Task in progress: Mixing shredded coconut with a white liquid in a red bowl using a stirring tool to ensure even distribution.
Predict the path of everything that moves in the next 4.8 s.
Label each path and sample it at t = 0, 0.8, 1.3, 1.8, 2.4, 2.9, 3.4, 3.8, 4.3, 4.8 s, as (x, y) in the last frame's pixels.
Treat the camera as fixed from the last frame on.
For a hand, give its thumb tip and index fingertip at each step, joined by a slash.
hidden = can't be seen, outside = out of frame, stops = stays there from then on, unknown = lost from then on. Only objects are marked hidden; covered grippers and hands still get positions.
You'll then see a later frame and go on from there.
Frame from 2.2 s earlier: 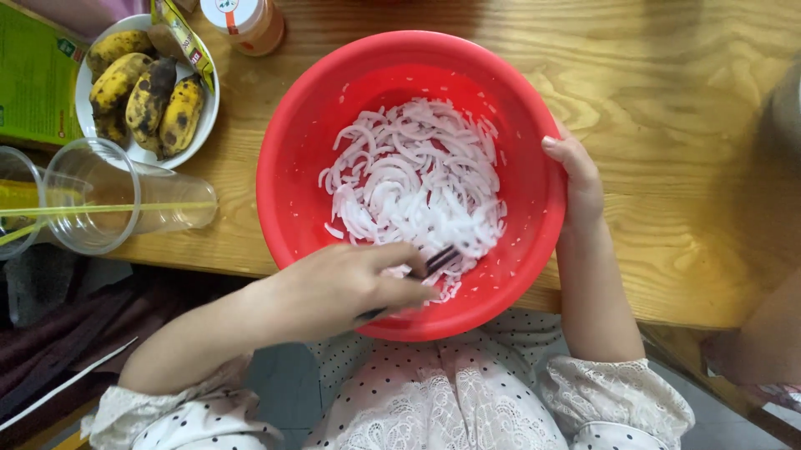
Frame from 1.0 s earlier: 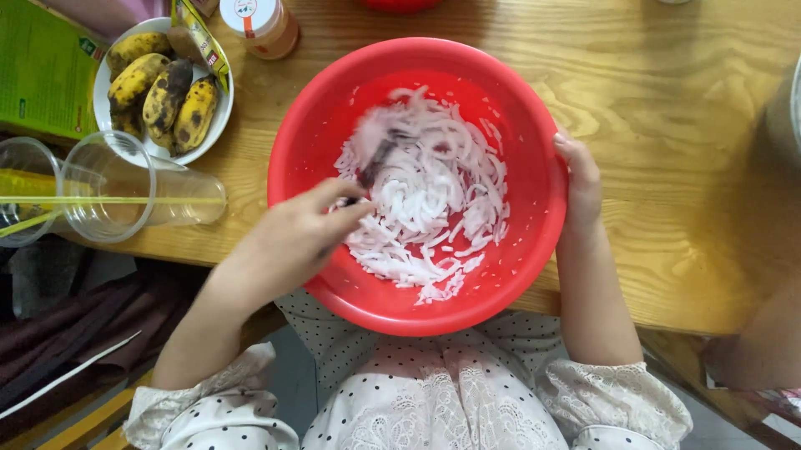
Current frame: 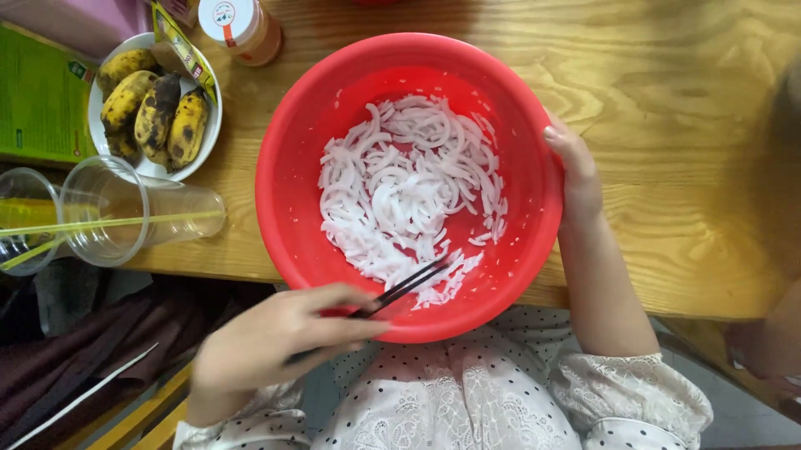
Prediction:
black chopsticks: (369, 309) (318, 282) (305, 221) (297, 243) (298, 229) (347, 280) (355, 166) (256, 241) (301, 275) (396, 290)
left hand: (352, 339)/(389, 323) (310, 316)/(341, 289) (319, 231)/(335, 215) (308, 254)/(329, 244) (308, 245)/(333, 231) (363, 297)/(385, 294) (356, 188)/(379, 179) (284, 233)/(302, 225) (308, 289)/(330, 274) (400, 312)/(417, 306)
right hand: (542, 131)/(504, 94) (538, 134)/(506, 98) (539, 133)/(506, 96) (528, 127)/(507, 84) (523, 132)/(503, 91) stops

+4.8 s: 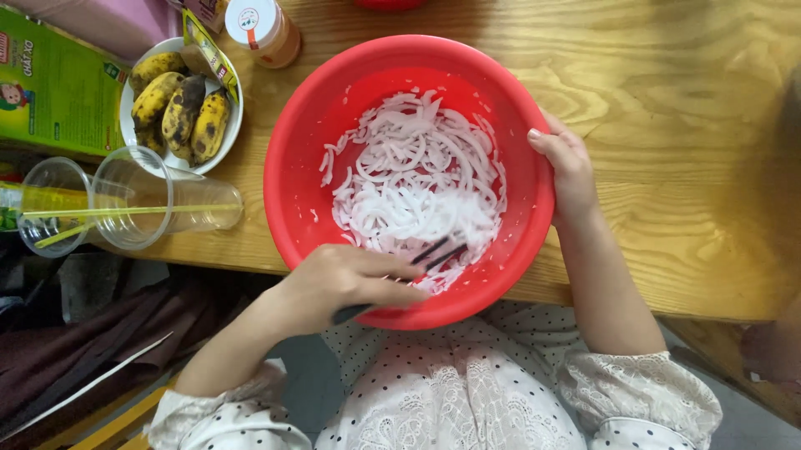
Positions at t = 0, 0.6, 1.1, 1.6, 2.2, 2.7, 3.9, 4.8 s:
black chopsticks: (398, 278) (317, 252) (390, 261) (357, 174) (340, 129) (352, 221) (287, 180) (296, 159)
left hand: (401, 299)/(418, 293) (323, 272)/(347, 263) (396, 280)/(409, 271) (363, 186)/(376, 167) (337, 105)/(352, 90) (367, 214)/(384, 196) (303, 183)/(317, 173) (315, 165)/(329, 149)

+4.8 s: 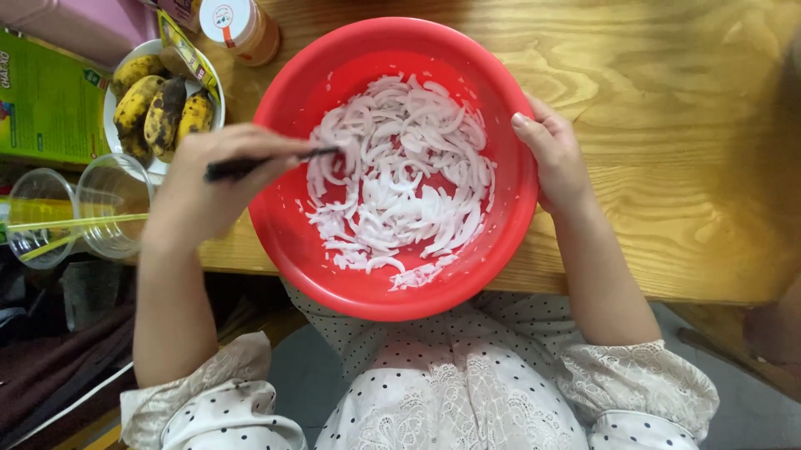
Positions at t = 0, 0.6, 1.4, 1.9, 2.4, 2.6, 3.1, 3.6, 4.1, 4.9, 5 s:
black chopsticks: (275, 160) (312, 215) (341, 249) (350, 130) (322, 255) (265, 261) (387, 171) (277, 231) (380, 146) (355, 178) (313, 172)
large red mixing bowl: (393, 169) (392, 164) (391, 162) (389, 164) (388, 162) (386, 162) (390, 163) (395, 154) stops
shredded coconut: (400, 175) (395, 176) (392, 172) (397, 174) (382, 176) (384, 175) (399, 174) (396, 164) stops
left hand: (296, 164)/(309, 147) (332, 220)/(346, 217) (346, 254)/(366, 254) (376, 131)/(386, 122) (329, 277)/(349, 275) (279, 282)/(306, 273) (397, 183)/(407, 180) (302, 232)/(320, 230) (384, 159)/(402, 154) (359, 189)/(381, 181) (323, 191)/(347, 181)
right hand: (511, 116)/(489, 89) (512, 109)/(499, 80) (513, 106)/(498, 76) (511, 109)/(495, 79) (512, 112)/(498, 84) (513, 115)/(494, 88) (513, 111)/(501, 82) (519, 107)/(508, 76) stops

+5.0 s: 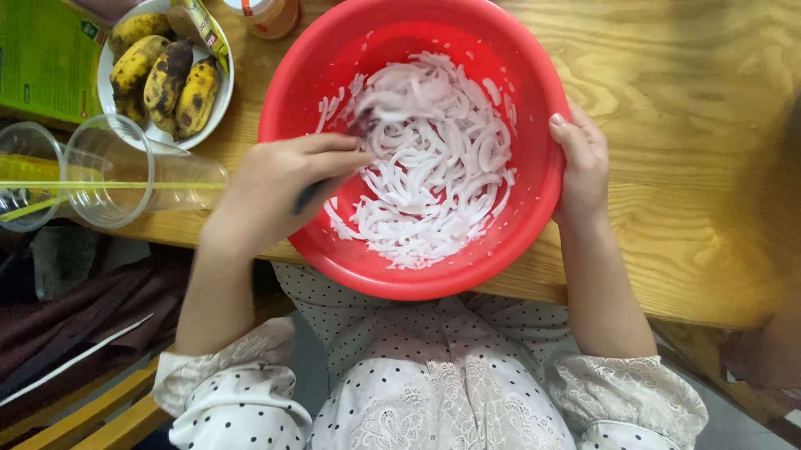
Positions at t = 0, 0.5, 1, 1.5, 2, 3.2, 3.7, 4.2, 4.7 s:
black chopsticks: (335, 160) (382, 208) (343, 277) (414, 138) (298, 85) (409, 179) (259, 210) (391, 146) (302, 220)
left hand: (343, 180)/(369, 173) (386, 223)/(409, 216) (354, 292)/(389, 281) (421, 155)/(443, 147) (313, 73)/(319, 58) (412, 197)/(427, 193) (285, 208)/(305, 205) (394, 169)/(409, 163) (328, 224)/(346, 216)

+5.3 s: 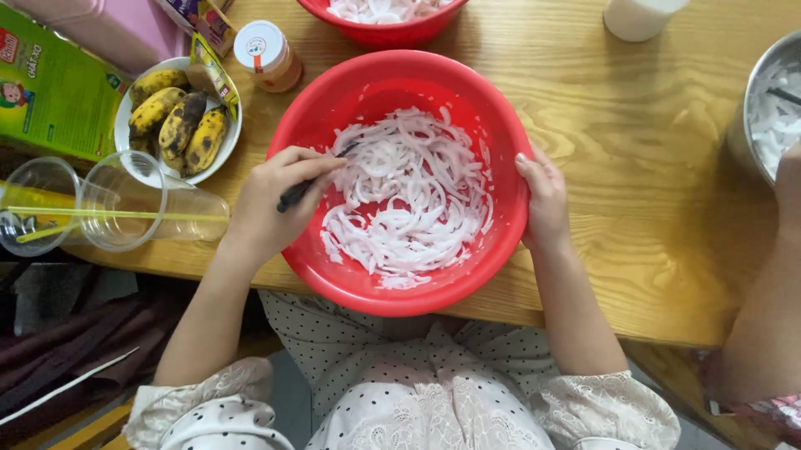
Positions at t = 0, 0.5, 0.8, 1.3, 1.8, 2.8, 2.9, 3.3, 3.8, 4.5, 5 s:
black chopsticks: (318, 175) (370, 227) (278, 183) (356, 236) (257, 162) (408, 146) (399, 140) (340, 134) (276, 216) (302, 137) (364, 253)
shredded coconut: (408, 194) (396, 198) (385, 194) (388, 199) (388, 195) (399, 208) (401, 206) (399, 202) (391, 200) stops
left hand: (336, 178)/(348, 168) (381, 238)/(395, 236) (294, 192)/(305, 178) (372, 245)/(381, 243) (276, 161)/(278, 151) (427, 139)/(452, 117) (420, 134)/(442, 111) (353, 131)/(376, 109) (290, 211)/(307, 195) (313, 127)/(327, 109) (383, 258)/(396, 261)

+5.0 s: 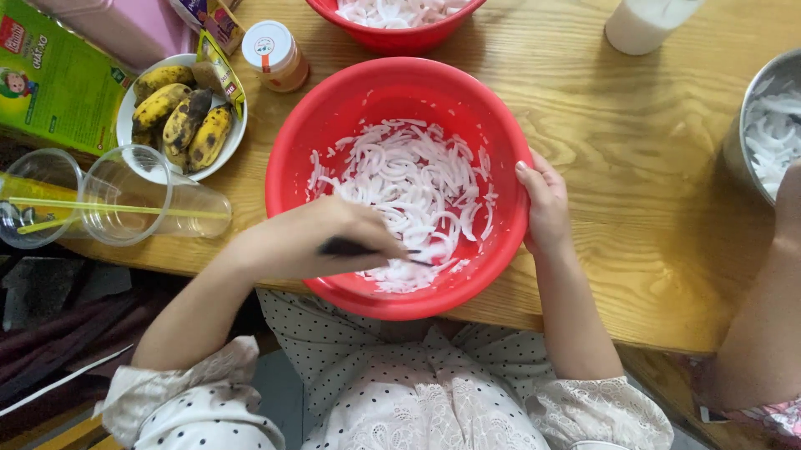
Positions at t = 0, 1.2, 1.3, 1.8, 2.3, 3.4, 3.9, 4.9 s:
black chopsticks: (373, 252) (276, 209) (275, 222) (406, 219) (327, 200) (383, 270) (410, 278) (354, 127)
large red mixing bowl: (398, 188) (402, 185) (400, 185) (399, 186) (401, 186) (393, 193) (393, 193) (424, 190)
shredded coconut: (402, 200) (399, 196) (398, 196) (400, 198) (402, 197) (386, 196) (367, 195) (385, 193)
left hand: (392, 258)/(404, 261) (300, 205)/(309, 206) (297, 223)/(314, 220) (410, 230)/(429, 223) (347, 202)/(361, 191) (411, 296)/(392, 289) (359, 264)/(355, 229) (330, 77)/(348, 60)
right hand: (515, 162)/(508, 140) (517, 159)/(510, 137) (516, 160)/(510, 136) (518, 161)/(511, 141) (517, 160)/(512, 139) (531, 164)/(544, 124) (401, 294)/(369, 281) (311, 131)/(342, 146)

